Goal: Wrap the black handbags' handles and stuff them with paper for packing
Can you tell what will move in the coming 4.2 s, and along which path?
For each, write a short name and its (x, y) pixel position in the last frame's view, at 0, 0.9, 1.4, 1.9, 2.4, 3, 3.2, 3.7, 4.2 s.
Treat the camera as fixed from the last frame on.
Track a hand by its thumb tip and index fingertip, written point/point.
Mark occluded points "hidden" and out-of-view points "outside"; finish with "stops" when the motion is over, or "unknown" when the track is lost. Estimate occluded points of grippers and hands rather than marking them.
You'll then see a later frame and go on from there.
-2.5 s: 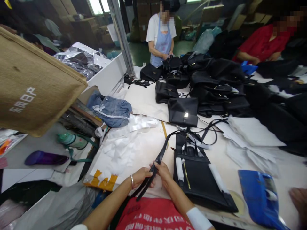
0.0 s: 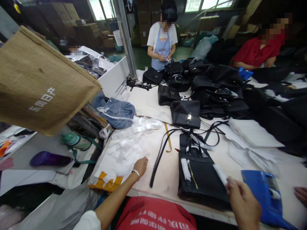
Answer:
black handbag with long straps: (202, 174) (202, 174) (202, 174) (202, 174) (202, 174) (202, 174) (202, 174) (201, 174) (196, 170)
small clear plastic sleeve: hidden (143, 156) (141, 155) (136, 163) (138, 170) (141, 168) (140, 169) (136, 170) (137, 168)
left hand: (147, 162)/(148, 163) (142, 150)/(142, 152) (139, 148)/(140, 149) (133, 153)/(132, 149) (138, 164)/(132, 172) (142, 169)/(141, 172) (140, 171)/(139, 171) (137, 166)/(135, 168) (138, 166)/(137, 166)
right hand: (229, 182)/(228, 186) (144, 154)/(145, 153) (140, 155)/(142, 156) (142, 163)/(142, 166) (142, 170)/(141, 174) (143, 166)/(143, 169) (142, 169)/(141, 171) (148, 165)/(152, 167) (150, 154)/(152, 158)

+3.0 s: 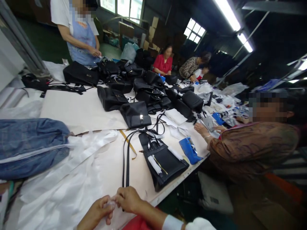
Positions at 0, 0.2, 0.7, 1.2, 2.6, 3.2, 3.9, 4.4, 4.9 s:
small clear plastic sleeve: (112, 203) (107, 207) (91, 221) (89, 216) (101, 204) (115, 173) (116, 156) (93, 165) (93, 165)
small clear plastic sleeve: hidden hidden hidden hidden hidden hidden hidden (102, 193) (110, 189)
left hand: (116, 204)/(113, 208) (113, 210)/(111, 210) (105, 206)/(103, 211) (107, 205)/(104, 207) (114, 191)/(113, 195) (118, 175)/(116, 181) (97, 187)/(98, 184) (99, 190)/(98, 195) (107, 183)/(111, 183)
right hand: (115, 198)/(116, 201) (113, 204)/(113, 206) (119, 191)/(124, 188) (119, 178)/(122, 181) (120, 177)/(121, 181) (122, 164)/(123, 167) (129, 152)/(131, 151) (102, 196)/(106, 191) (113, 184)/(117, 186)

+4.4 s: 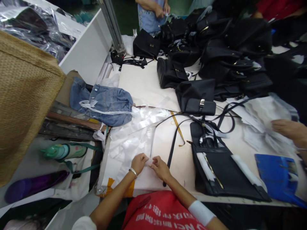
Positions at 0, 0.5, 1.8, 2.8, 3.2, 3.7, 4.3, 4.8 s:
small clear plastic sleeve: (150, 162) (157, 164) (168, 173) (158, 169) (157, 169) (159, 168) (160, 169) (162, 160)
left hand: (148, 158)/(147, 161) (155, 158)/(158, 160) (167, 170)/(167, 172) (161, 165)/(159, 167) (160, 166)/(158, 166) (161, 166)/(159, 166) (161, 165)/(159, 168) (160, 158)/(159, 162)
right hand: (150, 165)/(153, 162) (159, 161)/(162, 165) (173, 170)/(175, 172) (169, 174)/(171, 175) (177, 163)/(179, 159) (175, 160)/(176, 160) (172, 156)/(171, 157) (171, 150)/(168, 150)

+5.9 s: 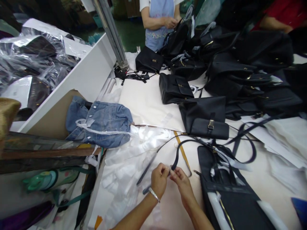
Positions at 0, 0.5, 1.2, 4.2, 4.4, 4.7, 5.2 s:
black handbag with long straps: (233, 198) (232, 199) outside hidden outside outside outside
small clear plastic sleeve: (145, 171) (150, 162) (167, 187) hidden hidden hidden hidden
small clear plastic sleeve: (161, 178) (158, 177) (169, 193) hidden hidden hidden hidden
left hand: (168, 169)/(169, 174) (155, 157)/(154, 156) (170, 180)/(171, 183) (150, 150)/(141, 143) (166, 160)/(155, 146) outside outside
right hand: (172, 172)/(171, 171) (168, 168)/(169, 172) (176, 184)/(175, 173) unknown

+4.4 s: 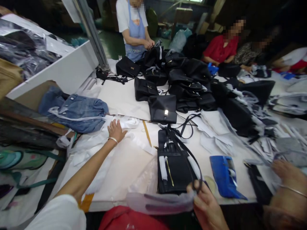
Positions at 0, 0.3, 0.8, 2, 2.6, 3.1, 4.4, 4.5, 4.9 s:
black handbag with long straps: (175, 166) (182, 174) (188, 180) (187, 174) (186, 169) (187, 168) (185, 168) stops
long clear plastic sleeve: (161, 203) (135, 201) outside (139, 184) (143, 176) (145, 171) (155, 157) (155, 157) (156, 161)
left hand: (128, 130)/(121, 122) (143, 201)/(148, 206) outside (139, 175)/(138, 179) (142, 167)/(140, 172) (144, 164)/(142, 168) (156, 150)/(155, 154) (156, 149)/(155, 152) (166, 149)/(164, 149)
right hand: (191, 192)/(191, 182) (163, 173)/(164, 165) (148, 185)/(147, 175) (150, 160)/(148, 154) (154, 147)/(150, 146) (159, 145)/(155, 146) (174, 146)/(171, 145) (171, 147)/(170, 148) (171, 151)/(171, 153)

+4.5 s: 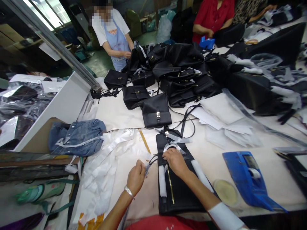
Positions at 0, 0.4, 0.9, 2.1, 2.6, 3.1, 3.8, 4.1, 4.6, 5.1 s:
black handbag with long straps: (180, 182) (181, 180) (183, 180) (184, 177) (185, 175) (184, 176) (184, 174) (185, 174) (184, 177) (183, 182)
long clear plastic sleeve: (144, 174) (149, 177) (150, 171) (147, 180) (151, 177) (153, 176) (155, 175) (156, 177) (147, 184) (139, 193)
left hand: (145, 165)/(144, 168) (159, 160)/(158, 160) (156, 158)/(155, 160) (162, 152)/(161, 153) (166, 149)/(167, 150) (166, 151)/(168, 150) (170, 150)/(172, 150) (170, 149)/(172, 149) (149, 174)/(149, 173) (131, 211)/(130, 221)
right hand: (164, 158)/(163, 158) (165, 162)/(165, 163) (164, 149)/(161, 150) (172, 149)/(170, 147) (174, 150)/(172, 147) (174, 153)/(170, 152) (177, 151)/(176, 151) (174, 152)/(171, 145) (171, 153)/(168, 152) (172, 154)/(168, 150)

